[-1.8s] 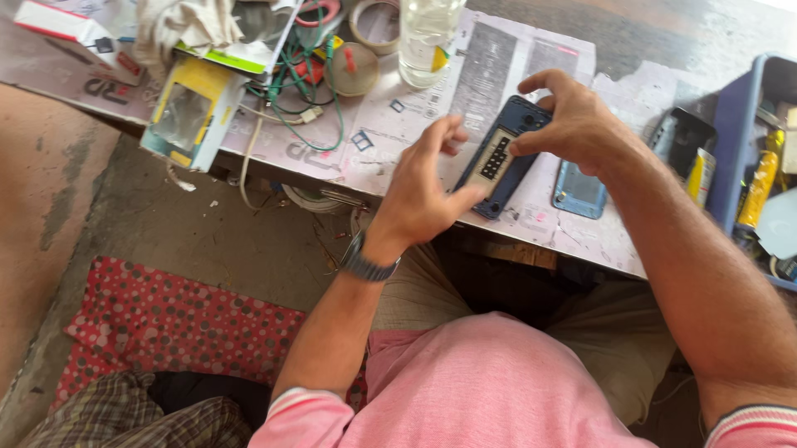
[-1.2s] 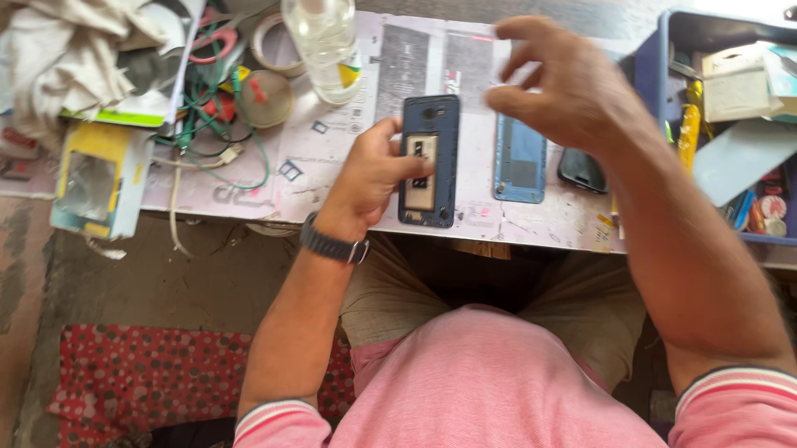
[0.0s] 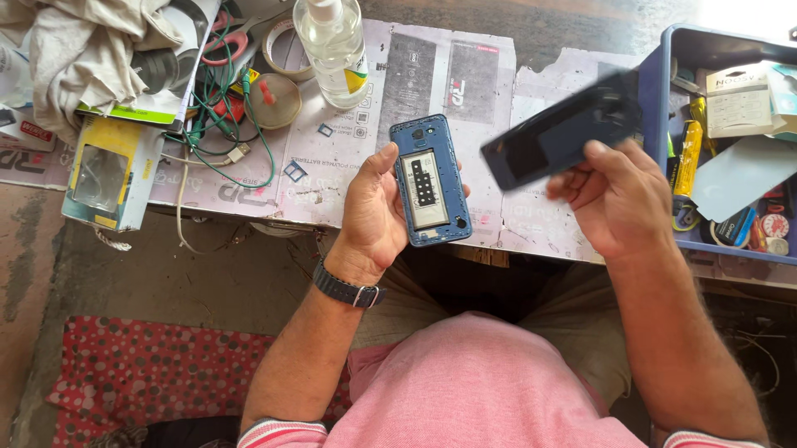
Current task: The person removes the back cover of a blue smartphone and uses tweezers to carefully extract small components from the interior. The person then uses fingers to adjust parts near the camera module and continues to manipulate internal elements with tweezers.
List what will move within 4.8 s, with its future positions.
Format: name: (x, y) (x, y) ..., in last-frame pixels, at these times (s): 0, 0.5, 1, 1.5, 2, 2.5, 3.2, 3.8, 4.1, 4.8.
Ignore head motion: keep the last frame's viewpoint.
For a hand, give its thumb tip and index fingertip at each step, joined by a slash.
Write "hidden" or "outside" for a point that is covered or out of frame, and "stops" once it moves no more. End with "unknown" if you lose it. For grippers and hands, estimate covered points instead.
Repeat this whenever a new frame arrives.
blue smartphone body: (431, 180) (447, 195) (447, 186) (441, 186) (446, 173) (471, 172) (464, 173) (459, 161) (469, 166) (459, 166)
blue phone back cover: (560, 131) (493, 202) (571, 199) (579, 174) (590, 164) (556, 184) (536, 196) (510, 186) (506, 182) (476, 204)
left hand: (386, 145)/(440, 144) (417, 161)/(466, 159) (395, 158)/(455, 151) (384, 157)/(452, 148) (384, 144)/(451, 138) (413, 137)/(473, 139) (456, 148)/(461, 151) (471, 145)/(426, 136) (477, 167)/(431, 166) (454, 176)/(500, 190)
right hand: (599, 146)/(588, 140) (530, 215)/(510, 206) (575, 197)/(571, 176) (628, 157)/(581, 124) (646, 105)/(556, 104) (611, 137)/(543, 134) (573, 153)/(518, 149) (546, 165)/(543, 148) (544, 165)/(541, 151) (547, 214)/(560, 193)

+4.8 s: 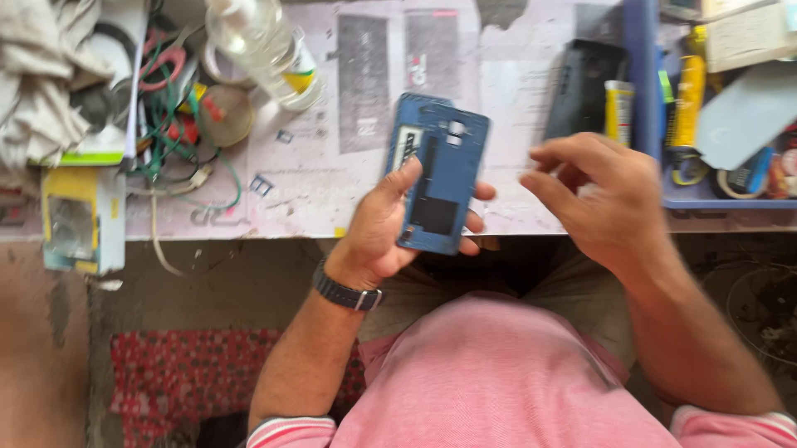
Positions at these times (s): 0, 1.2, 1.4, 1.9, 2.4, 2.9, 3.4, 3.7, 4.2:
blue phone back cover: (443, 178) (467, 157) (432, 169) (408, 165) (438, 167) (456, 148) (445, 165) (458, 163) (464, 164)
left hand: (409, 152)/(470, 158) (439, 204)/(482, 157) (396, 177)/(455, 144) (351, 157)/(438, 135) (371, 165)/(461, 136) (419, 180)/(474, 139) (394, 157)/(472, 134) (413, 161)/(479, 137) (421, 154)/(492, 154)
right hand: (523, 180)/(536, 154) (455, 229)/(468, 227) (476, 244)/(482, 250) (447, 321)/(449, 307) (428, 220)/(432, 212) (446, 210)/(451, 205) (474, 240)/(483, 243) (444, 214)/(446, 201) (482, 229)/(485, 231)

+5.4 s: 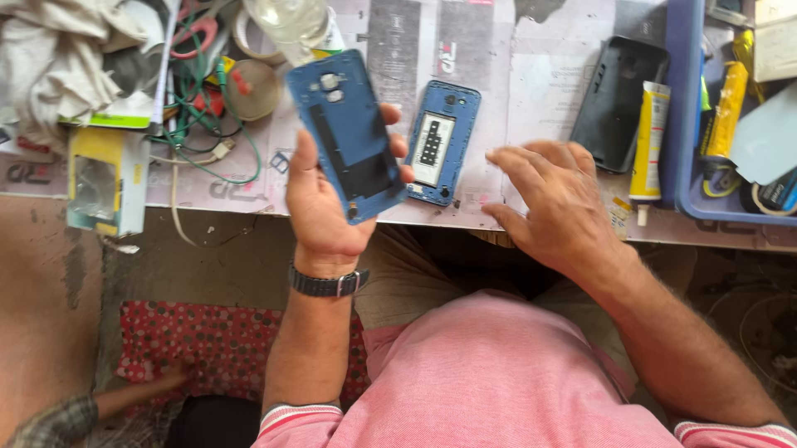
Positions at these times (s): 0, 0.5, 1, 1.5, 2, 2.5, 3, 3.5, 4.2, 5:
blue phone back cover: (346, 137) (392, 177) (512, 175) (514, 164) (519, 161) (501, 170) (502, 165) (499, 166) (499, 167) (515, 169)
pale blue plastic sheet: (768, 131) (768, 131) (768, 131) (768, 131) (768, 131) (768, 131) (768, 131) outside outside (791, 186)
left hand: (292, 130)/(363, 104) (347, 172)/(417, 154) (485, 138)/(542, 153) (481, 130)/(542, 147) (490, 125)/(541, 140) (475, 132)/(517, 145) (476, 129)/(518, 135) (474, 130)/(515, 139) (474, 134)/(520, 145) (483, 134)/(542, 151)
right hand: (488, 209)/(496, 157) (462, 175)/(476, 116) (778, 127)/(796, 112) (785, 96)/(787, 81) outside outside outside outside outside outside

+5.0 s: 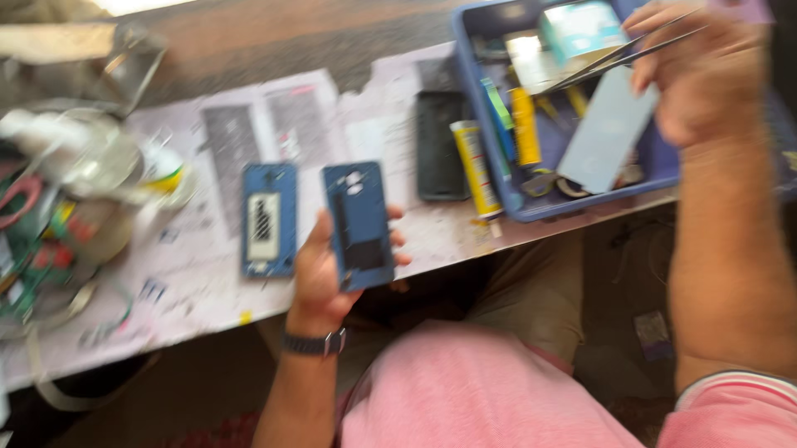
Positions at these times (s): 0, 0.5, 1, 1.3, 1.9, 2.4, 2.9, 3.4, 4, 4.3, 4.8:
blue phone back cover: (359, 224) (351, 220) (316, 255) (293, 274) (348, 240) (362, 228) stops
metal tweezers: (619, 56) (451, 244) (444, 267) (441, 309) (473, 312) (465, 292) (461, 281) (466, 278) (457, 294) (465, 278) (454, 306)
left hand: (314, 209)/(378, 197) (307, 208)/(367, 189) (268, 260)/(332, 228) (244, 283)/(302, 237) (299, 235)/(364, 214) (314, 223)/(378, 205) (316, 220)/(379, 204) (313, 218)/(376, 196) stops
right hand: (645, 40)/(628, 37) (447, 212)/(428, 222) (456, 280)/(432, 260) (434, 294)/(420, 291) (448, 311)/(429, 300) (437, 288)/(427, 280) (433, 282)/(422, 275) (438, 275)/(431, 271) (426, 290)/(418, 288) (438, 273)/(429, 269) (422, 298)/(421, 284)

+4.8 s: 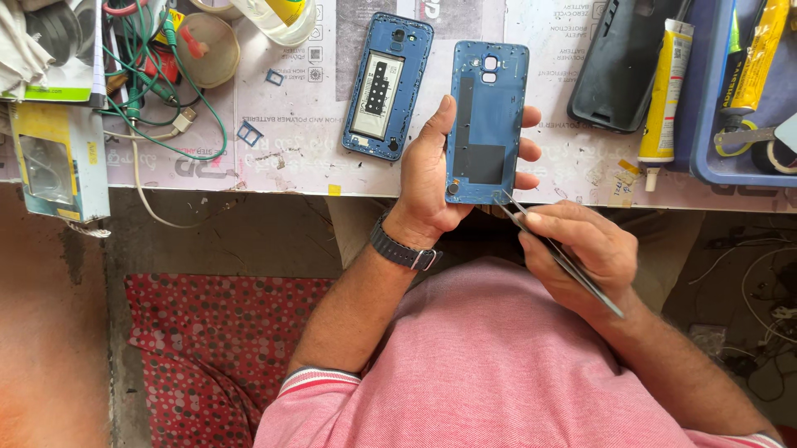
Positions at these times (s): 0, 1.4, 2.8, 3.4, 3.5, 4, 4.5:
metal tweezers: (560, 254) (544, 246) (561, 209) (544, 195) (545, 193) (531, 191) (530, 236)
left hand: (441, 97)/(519, 96) (438, 97)/(519, 97) (457, 103)/(526, 112) (459, 104)/(505, 101) (459, 104)/(508, 99) (463, 101)/(515, 104) (452, 87)/(515, 94)
right hand: (521, 232)/(533, 216) (505, 224)/(501, 216) (532, 198)/(517, 191) (508, 201)/(505, 184) (509, 198)/(504, 182) (506, 190)/(498, 178) (480, 232)/(489, 218)

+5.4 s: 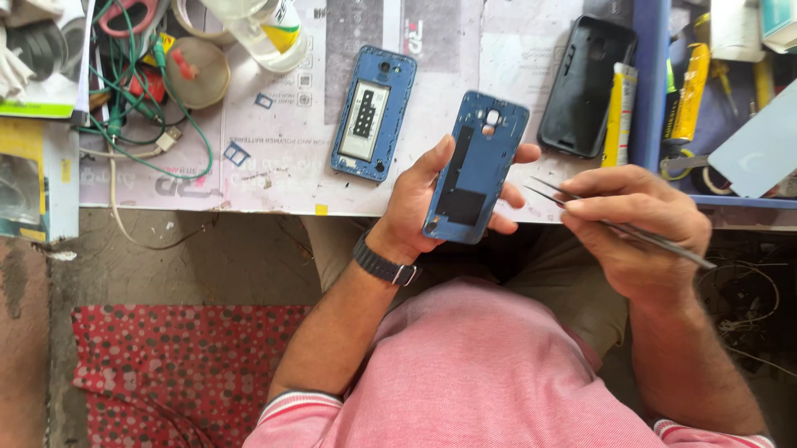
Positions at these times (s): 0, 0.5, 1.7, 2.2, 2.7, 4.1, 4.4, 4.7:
blue phone back cover: (476, 168) (482, 175) (435, 211) (433, 216) (453, 204) (478, 193) (451, 215) (433, 207)
metal tweezers: (620, 224) (606, 209) (559, 215) (436, 164) stops
left hand: (442, 132)/(510, 138) (449, 142)/(516, 146) (397, 187)/(462, 180) (405, 200)/(454, 189) (431, 215)/(467, 199) (467, 234)/(479, 184) (428, 220)/(465, 184) (403, 203)/(447, 172)
right hand: (563, 212)/(575, 204) (555, 198)/(565, 190) (538, 203)/(533, 187) (476, 208)/(478, 189) (478, 197)/(477, 190) (482, 192)/(485, 197) (497, 232)/(501, 232) (503, 265)/(504, 268)

